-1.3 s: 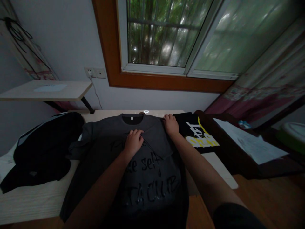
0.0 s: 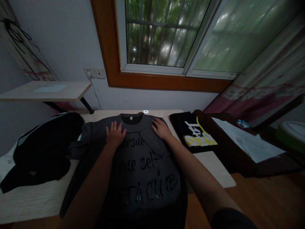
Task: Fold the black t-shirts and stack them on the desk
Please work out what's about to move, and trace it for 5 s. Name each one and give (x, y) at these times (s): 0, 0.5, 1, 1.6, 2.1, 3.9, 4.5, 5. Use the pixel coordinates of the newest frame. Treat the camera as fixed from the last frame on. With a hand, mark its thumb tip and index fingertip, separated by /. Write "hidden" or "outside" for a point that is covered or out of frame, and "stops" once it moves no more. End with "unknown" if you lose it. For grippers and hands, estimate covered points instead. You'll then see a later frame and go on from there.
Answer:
left hand: (125, 130)/(121, 124) (116, 129)/(113, 123) (112, 130)/(112, 125) (120, 132)/(120, 126) (120, 132)/(120, 126) (95, 123)/(94, 122) (101, 120)/(102, 119) (121, 125)/(119, 119)
right hand: (152, 126)/(153, 121) (154, 133)/(154, 126) (154, 137)/(154, 128) (149, 140)/(148, 134) (165, 130)/(166, 125) (142, 129)/(141, 125) stops

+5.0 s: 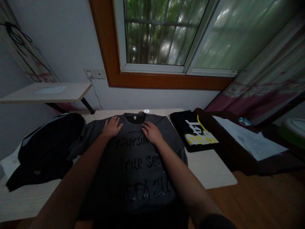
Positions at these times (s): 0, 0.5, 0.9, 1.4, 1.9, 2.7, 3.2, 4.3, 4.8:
left hand: (122, 124)/(120, 119) (119, 130)/(117, 123) (114, 141)/(111, 132) (92, 147)/(94, 141) (83, 144)/(85, 138) (116, 146)/(122, 137) (93, 158)/(96, 144) (88, 161)/(98, 149) (88, 160)/(97, 149)
right hand: (143, 129)/(142, 125) (142, 130)/(142, 125) (142, 131)/(142, 125) (143, 130)/(143, 126) (144, 131)/(143, 126) (144, 131)/(143, 126) (138, 134)/(135, 130) (130, 136)/(130, 132) (114, 156)/(109, 151)

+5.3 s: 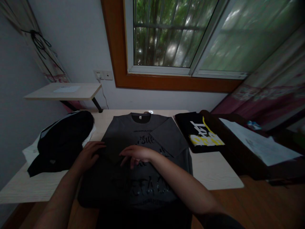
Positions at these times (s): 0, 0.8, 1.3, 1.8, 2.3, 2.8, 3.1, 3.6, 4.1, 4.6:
dark gray lettered t-shirt: (141, 161) (141, 160) (141, 159) (141, 159) (141, 159) (141, 158) (140, 153) (139, 147) stops
left hand: (97, 154)/(105, 147) (124, 135)/(124, 128) (124, 128)/(120, 121) (117, 127)/(117, 122) (110, 127)/(109, 126) (107, 124)/(107, 124) (107, 121)/(107, 120) (109, 117)/(108, 116) (107, 119)/(107, 118) (113, 117)/(114, 115)
right hand: (122, 153)/(118, 156) (156, 130)/(153, 130) (157, 131)/(153, 131) (169, 134)/(167, 130) (170, 136)/(169, 131) (173, 130)/(169, 128) (170, 126)/(167, 125) (168, 122)/(165, 121) (168, 125)/(168, 122) (161, 121)/(160, 119)

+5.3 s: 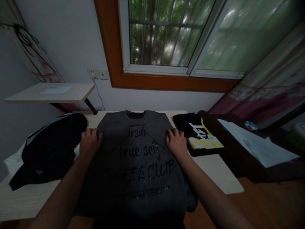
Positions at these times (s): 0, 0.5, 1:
dark gray lettered t-shirt: (136, 152) (136, 156) (135, 168)
left hand: (101, 134)/(99, 129) (93, 148)/(93, 141) (100, 139)/(100, 136)
right hand: (168, 136)/(168, 131) (175, 146)/(177, 138) (174, 144)/(173, 138)

